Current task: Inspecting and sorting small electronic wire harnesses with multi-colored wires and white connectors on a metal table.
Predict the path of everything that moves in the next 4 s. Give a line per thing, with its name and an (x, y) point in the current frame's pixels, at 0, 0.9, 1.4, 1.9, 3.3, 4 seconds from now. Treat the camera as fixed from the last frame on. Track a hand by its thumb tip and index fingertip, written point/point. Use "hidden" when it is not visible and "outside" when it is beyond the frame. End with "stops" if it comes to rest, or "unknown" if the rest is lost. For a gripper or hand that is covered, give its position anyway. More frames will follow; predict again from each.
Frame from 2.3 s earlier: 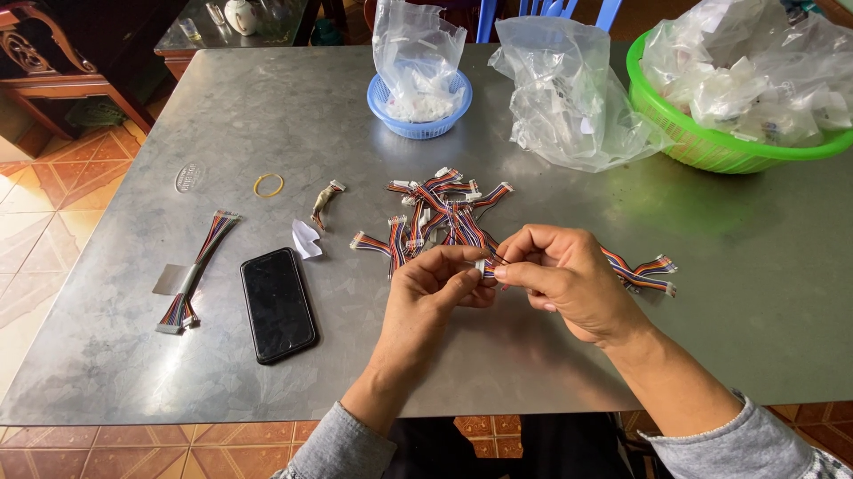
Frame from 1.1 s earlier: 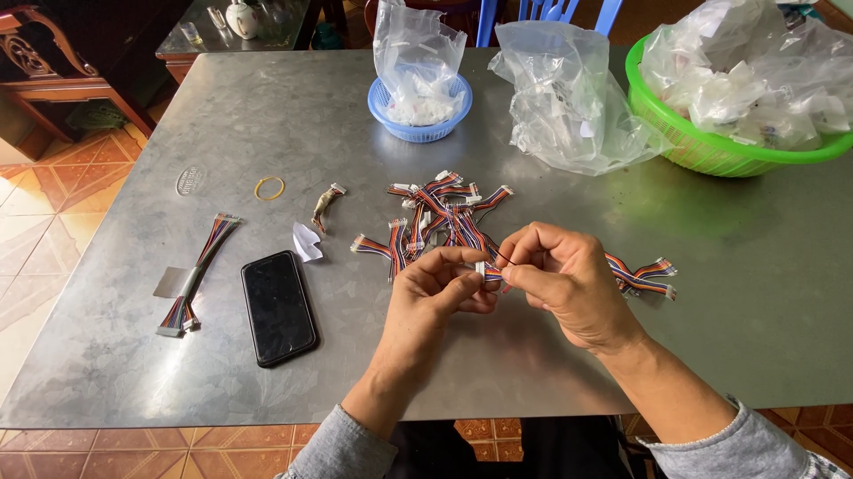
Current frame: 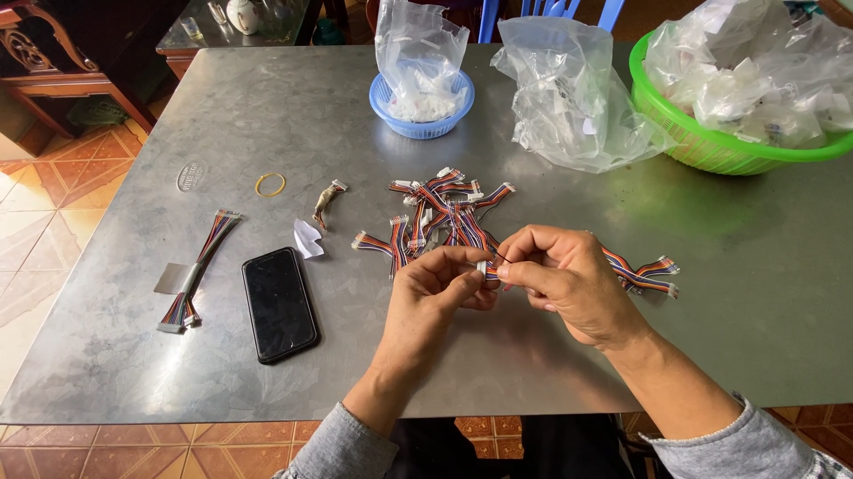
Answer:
multi-colored wire harness with white connectors: (493, 269) (492, 269) (497, 272) (495, 272) (466, 278) (466, 278)
left hand: (480, 275)/(489, 258) (478, 264)/(486, 259) (479, 266)/(490, 256) (481, 268)/(492, 255) (434, 267)/(453, 253) (473, 288)/(468, 278)

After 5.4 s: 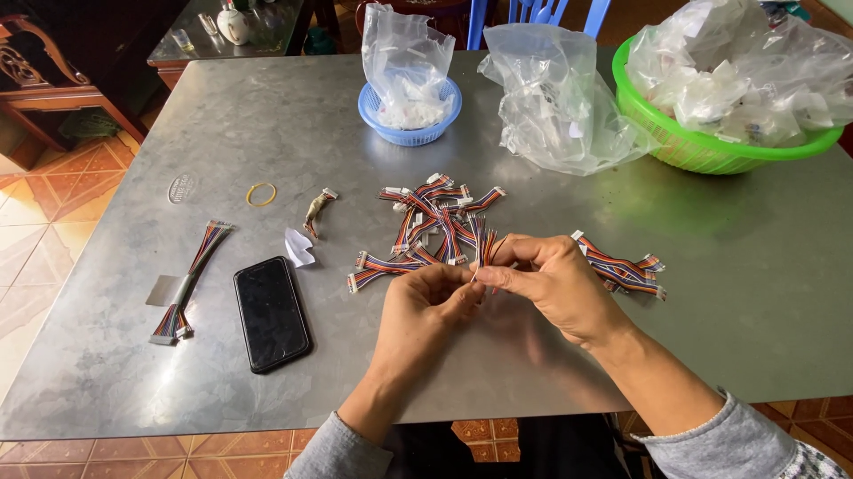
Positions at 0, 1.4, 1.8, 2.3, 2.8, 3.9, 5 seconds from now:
bunch of multi-colored wires: (485, 259) (494, 263) (488, 256) (493, 257) (513, 251) (499, 255) (502, 261)
left hand: (484, 287)/(483, 282) (477, 281)/(471, 280) (474, 277)/(472, 279) (487, 278)/(489, 281) (467, 307)/(463, 295) (467, 283)/(463, 278) (461, 267)/(469, 242)
right hand: (469, 275)/(472, 277) (497, 234)/(486, 247) (475, 268)/(487, 275) (474, 258)/(475, 253) (497, 244)/(498, 244) (486, 271)/(489, 270) (488, 278)/(490, 277)

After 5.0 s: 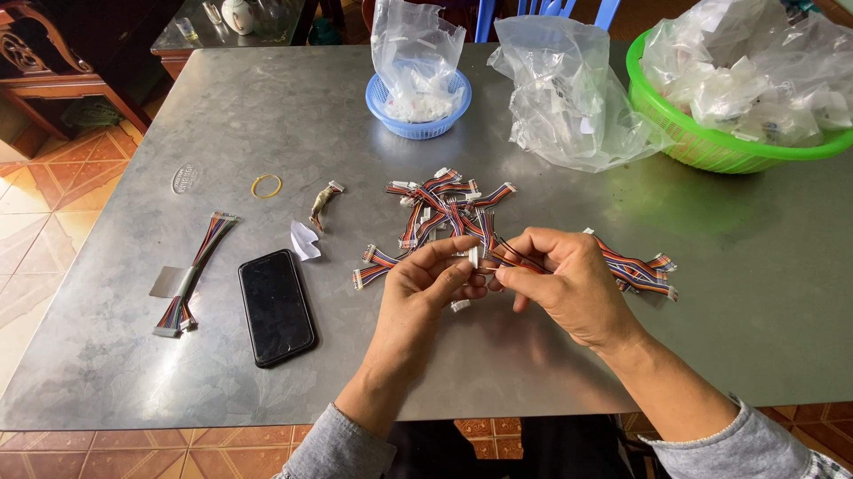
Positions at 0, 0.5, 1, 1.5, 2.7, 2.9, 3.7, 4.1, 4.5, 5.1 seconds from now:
left hand: (471, 264)/(478, 239) (475, 268)/(479, 242) (479, 276)/(477, 251) (476, 265)/(476, 258) (479, 277)/(482, 248) (476, 277)/(480, 249) (485, 272)/(486, 258) (482, 278)/(486, 249) stops

